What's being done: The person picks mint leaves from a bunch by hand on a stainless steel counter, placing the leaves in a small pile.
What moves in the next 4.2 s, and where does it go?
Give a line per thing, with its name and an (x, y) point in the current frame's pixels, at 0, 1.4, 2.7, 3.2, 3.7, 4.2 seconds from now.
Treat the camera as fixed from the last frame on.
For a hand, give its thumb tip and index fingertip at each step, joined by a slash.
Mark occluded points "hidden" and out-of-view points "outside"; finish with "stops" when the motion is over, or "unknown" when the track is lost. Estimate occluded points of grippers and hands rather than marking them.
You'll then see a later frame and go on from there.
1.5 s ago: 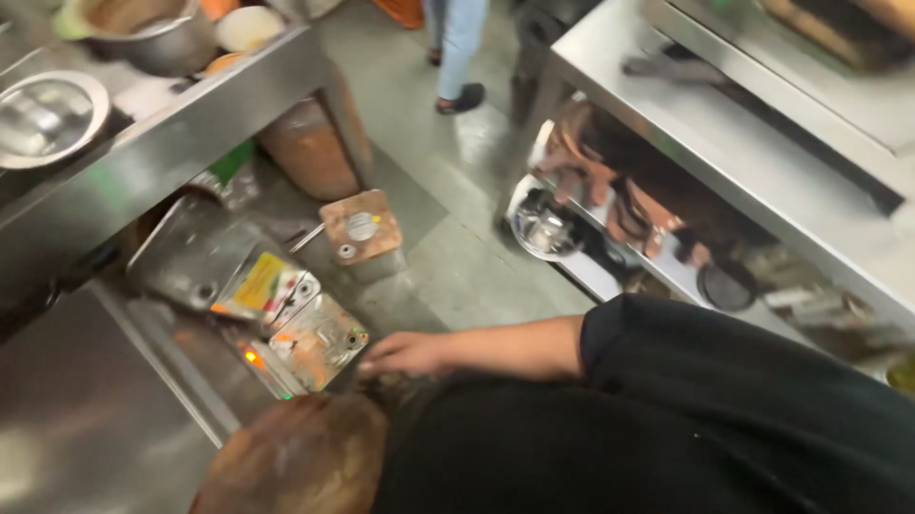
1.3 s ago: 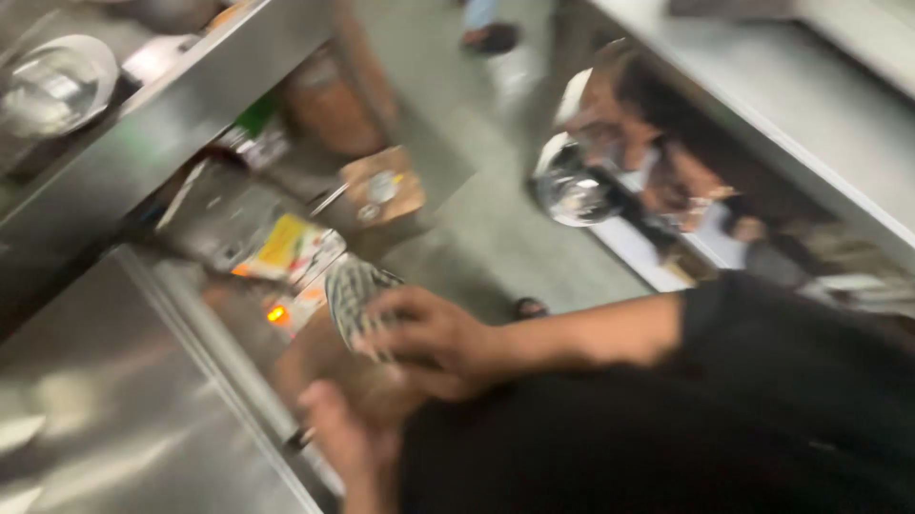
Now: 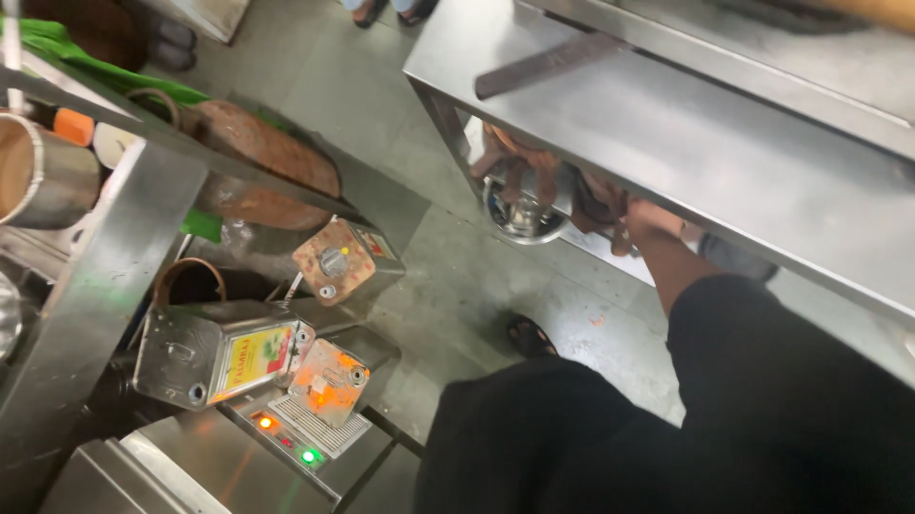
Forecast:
checkered cloth: hidden (271, 281) outside outside stops
left hand: (422, 450)/(423, 469) outside outside outside outside outside
right hand: (624, 236)/(635, 221) (267, 337)/(241, 304) outside outside outside (256, 478)/(220, 480)

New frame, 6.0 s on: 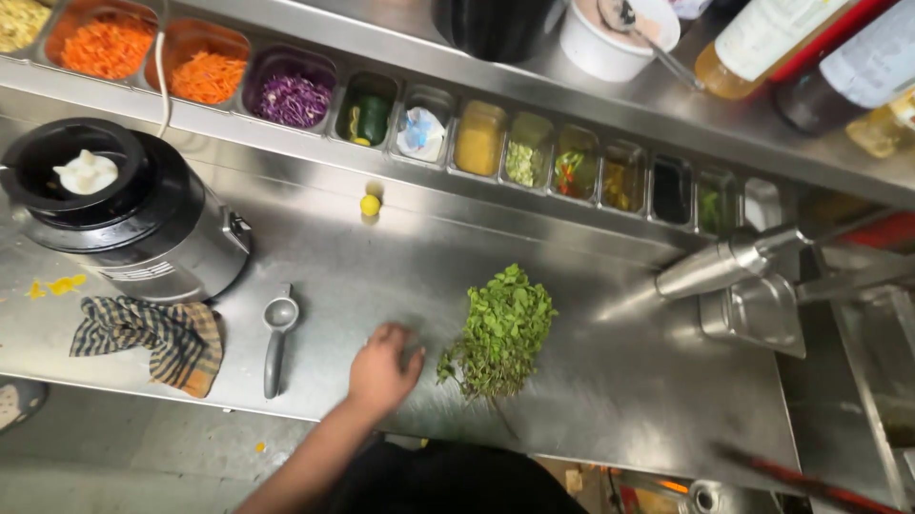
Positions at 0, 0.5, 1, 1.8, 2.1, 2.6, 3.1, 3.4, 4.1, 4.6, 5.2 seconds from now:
bunch of mint: (500, 333) (500, 333) (500, 333) (539, 364) (535, 368) (532, 359) (520, 351) (519, 350) (506, 348) (510, 340) (500, 360)
small yellow lemon: (370, 206) (386, 212) (371, 161) stops
long red knife with wooden handle: hidden hidden hidden (640, 468) (615, 459) (585, 459) (575, 456) (567, 448) (637, 497) (656, 411) (656, 411)
left hand: (419, 354)/(411, 335) (388, 221)/(383, 197) (414, 214)/(405, 214) (511, 385)/(512, 371) (507, 395)/(513, 390) (509, 385)/(508, 381) (509, 378)/(506, 375) (511, 375)/(510, 369) (459, 354)/(459, 356) (495, 359)/(470, 335) (469, 385)/(464, 336)

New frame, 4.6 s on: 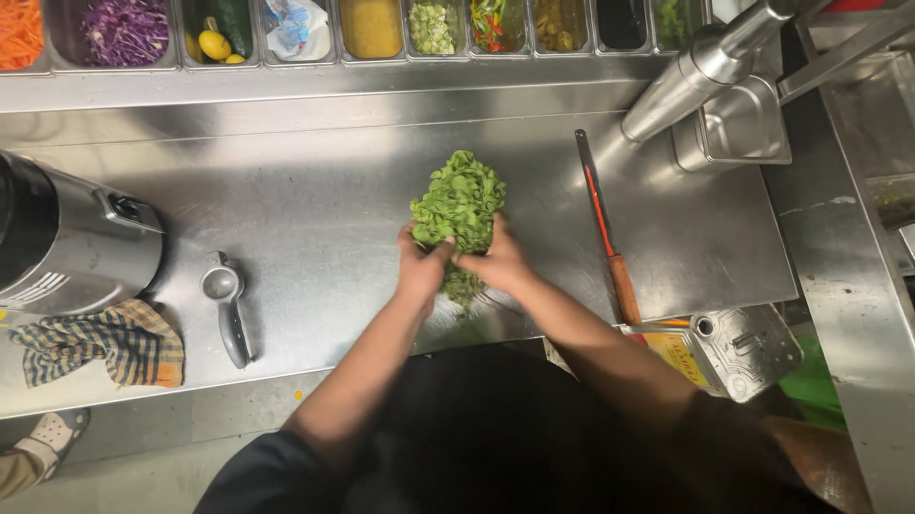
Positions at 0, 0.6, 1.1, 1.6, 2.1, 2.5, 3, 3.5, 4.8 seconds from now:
bunch of mint: (457, 217) (449, 238) (418, 254) (397, 256) (378, 255) stops
mint sprig: hidden hidden hidden hidden hidden hidden (385, 246) (447, 282) (474, 281)
left hand: (447, 241)/(418, 224) (422, 273)/(408, 226) (378, 272)/(344, 237) (387, 291)/(332, 247) (405, 290)/(398, 274) (440, 264)/(443, 271) (399, 255)/(412, 251) (443, 296)/(451, 297) (454, 304)/(451, 303)
right hand: (466, 256)/(491, 215) (491, 249)/(485, 227) (486, 271)/(503, 243) (456, 299)/(464, 263) (453, 282)/(458, 280) (457, 294)/(463, 288) (454, 303)/(454, 291) (463, 292)/(459, 267) (487, 278)/(488, 278)

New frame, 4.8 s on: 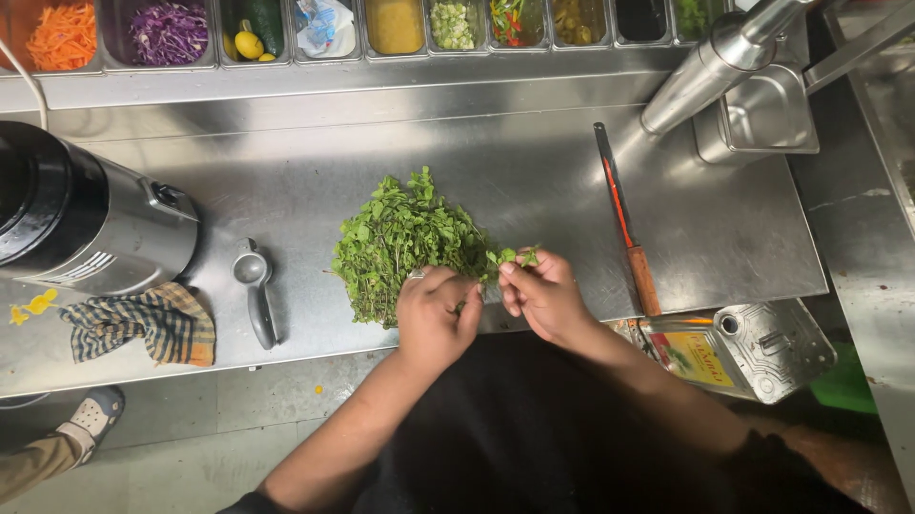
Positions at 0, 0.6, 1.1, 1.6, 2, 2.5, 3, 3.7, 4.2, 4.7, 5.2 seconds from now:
mint sprig: (496, 267) (482, 274) (498, 279) (517, 283) (539, 294) (511, 330) (400, 305) (288, 284) stops
mint sprig: hidden hidden hidden hidden hidden hidden hidden hidden hidden (473, 243) (487, 265)
left hand: (477, 290)/(473, 289) (474, 292)/(484, 303) (480, 305)/(488, 316) (485, 312)/(492, 323) (502, 309)/(508, 320) (532, 308)/(538, 317) (393, 297)/(402, 305) (375, 272)/(366, 257) (447, 255)/(450, 250) (444, 255)/(444, 255) (377, 269)/(377, 272)
right hand: (508, 268)/(509, 268) (508, 276)/(496, 263) (520, 269)/(509, 265) (540, 263)/(526, 266) (556, 266)/(558, 268) (608, 249)/(609, 251) (641, 288)/(635, 288) (561, 253)/(563, 283) (531, 259)/(537, 282) (492, 266)/(504, 241) (478, 271)/(480, 272)

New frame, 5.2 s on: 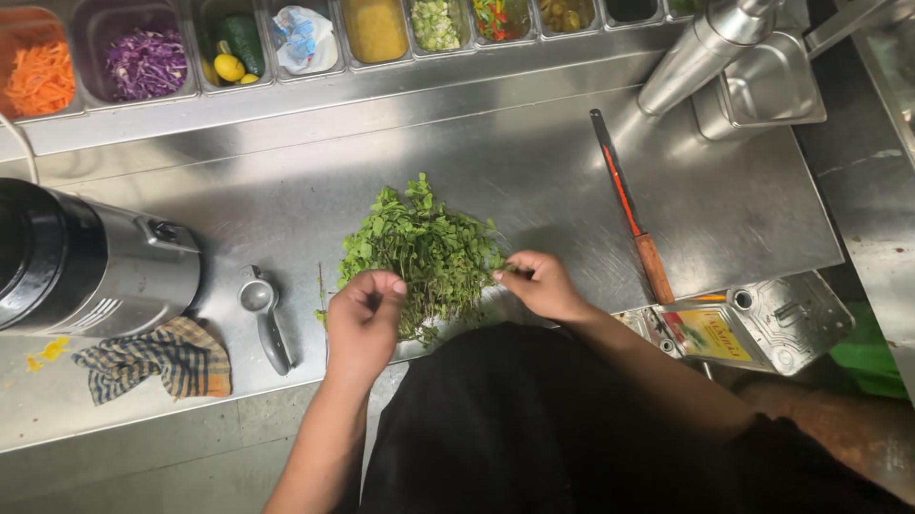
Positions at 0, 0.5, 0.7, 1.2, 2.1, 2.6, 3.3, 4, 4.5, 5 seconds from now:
mint sprig: (508, 268) (487, 295) (527, 275) (504, 293) (508, 299) (501, 302) (320, 294) stops
left hand: (402, 287)/(402, 290) (470, 299)/(464, 285) (439, 286)/(444, 293) (481, 301)/(481, 301) (476, 302)/(481, 306) (470, 304)/(473, 311) (368, 292)/(350, 277) (412, 296)/(411, 299) (401, 298)/(404, 299) (368, 297)/(370, 297)
right hand: (499, 274)/(500, 274) (486, 289)/(489, 278) (495, 287)/(501, 266) (503, 301)/(491, 271) (517, 304)/(497, 288) (519, 277)/(516, 274) (539, 255)/(551, 282) (512, 274)/(517, 284) (448, 286)/(458, 251) (463, 273)/(464, 268)

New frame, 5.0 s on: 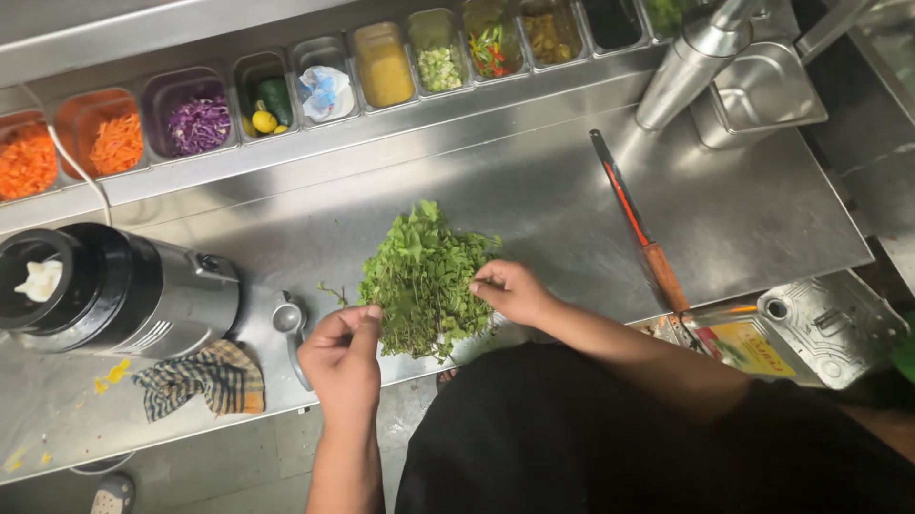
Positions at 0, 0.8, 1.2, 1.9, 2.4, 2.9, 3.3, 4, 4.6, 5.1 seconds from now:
large-leaved mint sprig: hidden (447, 282) (401, 270) (464, 279) (482, 264) (459, 271) (456, 267) (470, 258) (475, 264) (482, 265)
left hand: (375, 314)/(377, 313) (428, 307)/(434, 305) (406, 306)/(411, 301) (457, 315)/(459, 315) (461, 311)/(464, 317) (452, 308)/(458, 310) (462, 314)/(469, 313) (469, 309)/(477, 322) (477, 317)/(475, 328) (488, 324)/(493, 338)
right hand: (470, 290)/(471, 285) (463, 298)/(467, 300) (454, 307)/(454, 277) (462, 299)/(475, 293) (479, 280)/(487, 276) (465, 298)/(459, 303) (479, 276)/(471, 278) (504, 245)/(503, 246) (523, 261)/(525, 265) (502, 274)/(500, 265)

